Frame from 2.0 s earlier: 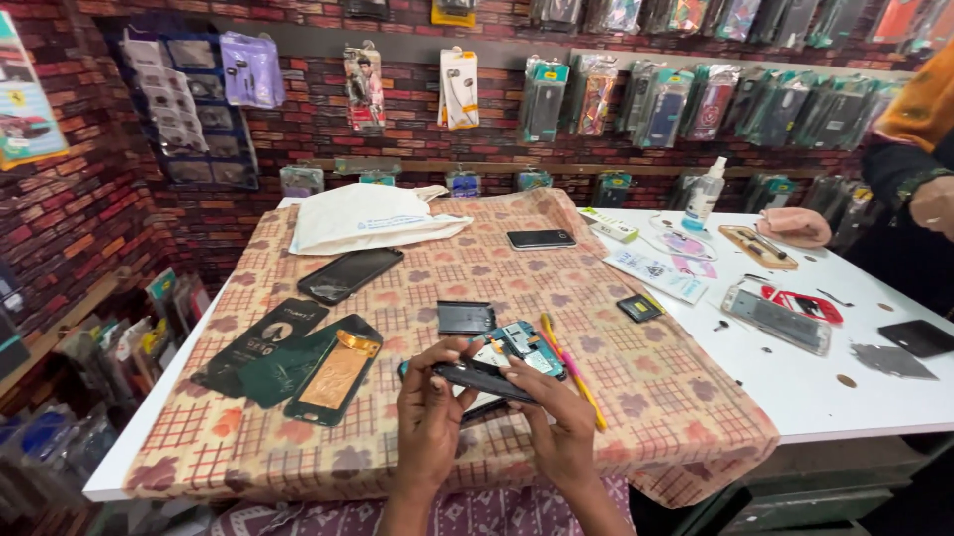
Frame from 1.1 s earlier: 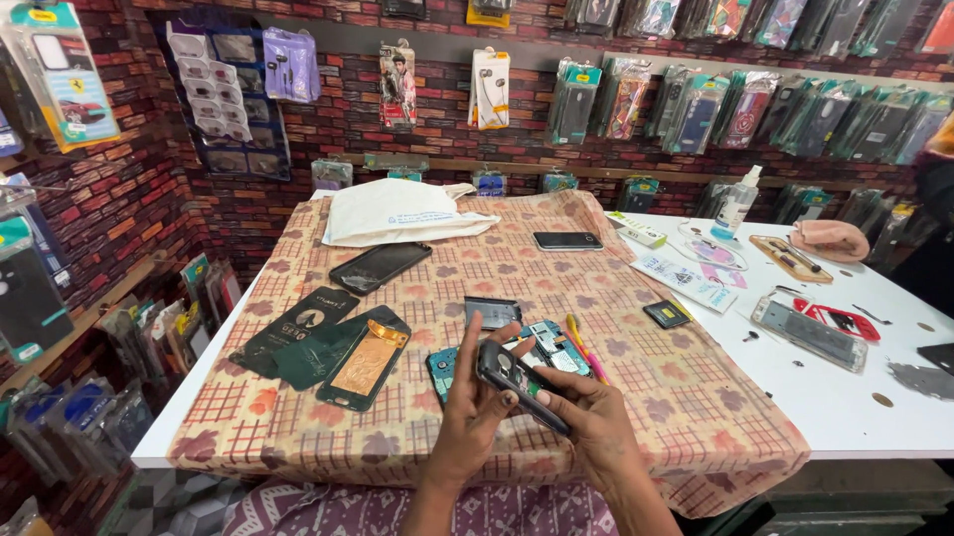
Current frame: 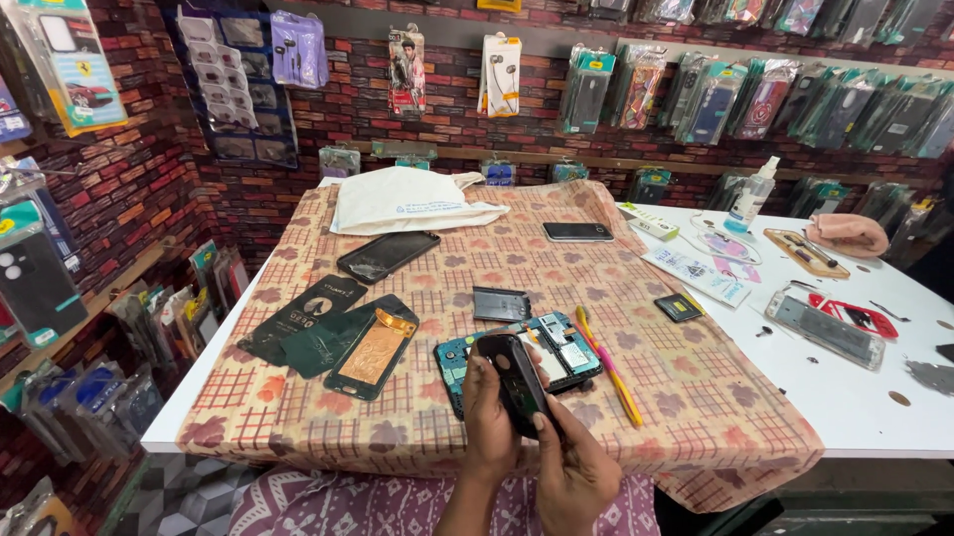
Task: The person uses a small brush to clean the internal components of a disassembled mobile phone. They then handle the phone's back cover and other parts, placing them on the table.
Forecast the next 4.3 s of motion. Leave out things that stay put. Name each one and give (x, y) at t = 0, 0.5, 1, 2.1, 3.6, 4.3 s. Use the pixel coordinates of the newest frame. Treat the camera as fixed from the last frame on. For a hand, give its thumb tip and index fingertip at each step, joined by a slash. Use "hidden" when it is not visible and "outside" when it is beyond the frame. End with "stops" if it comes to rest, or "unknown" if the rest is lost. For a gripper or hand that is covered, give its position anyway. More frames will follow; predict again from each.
left hand: (475, 354)/(513, 340) (511, 379)/(506, 341) (495, 376)/(529, 343) (499, 373)/(525, 318) (504, 333)/(493, 326) (515, 376)/(499, 351)
right hand: (542, 420)/(556, 398) (538, 422)/(550, 403) (560, 416)/(565, 395) (528, 418)/(555, 371) (544, 415)/(543, 382) (571, 425)/(564, 391)

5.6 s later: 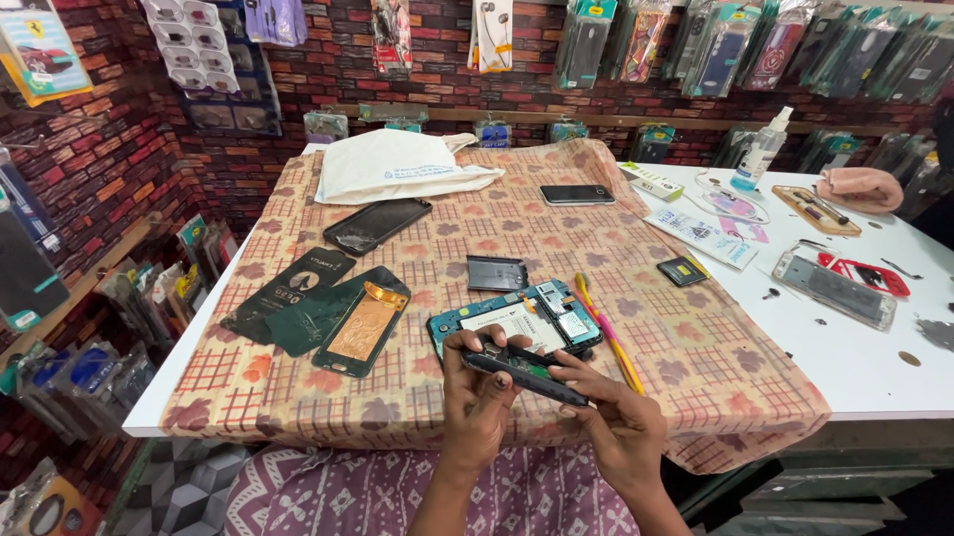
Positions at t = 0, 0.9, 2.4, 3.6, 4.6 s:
left hand: (509, 375)/(482, 347) (509, 373)/(478, 349) (517, 387)/(489, 326) (521, 394)/(497, 342) (523, 376)/(497, 342)
right hand: (570, 404)/(569, 383) (559, 392)/(563, 365) (540, 404)/(539, 374) (543, 401)/(538, 385) (540, 400)/(531, 371)

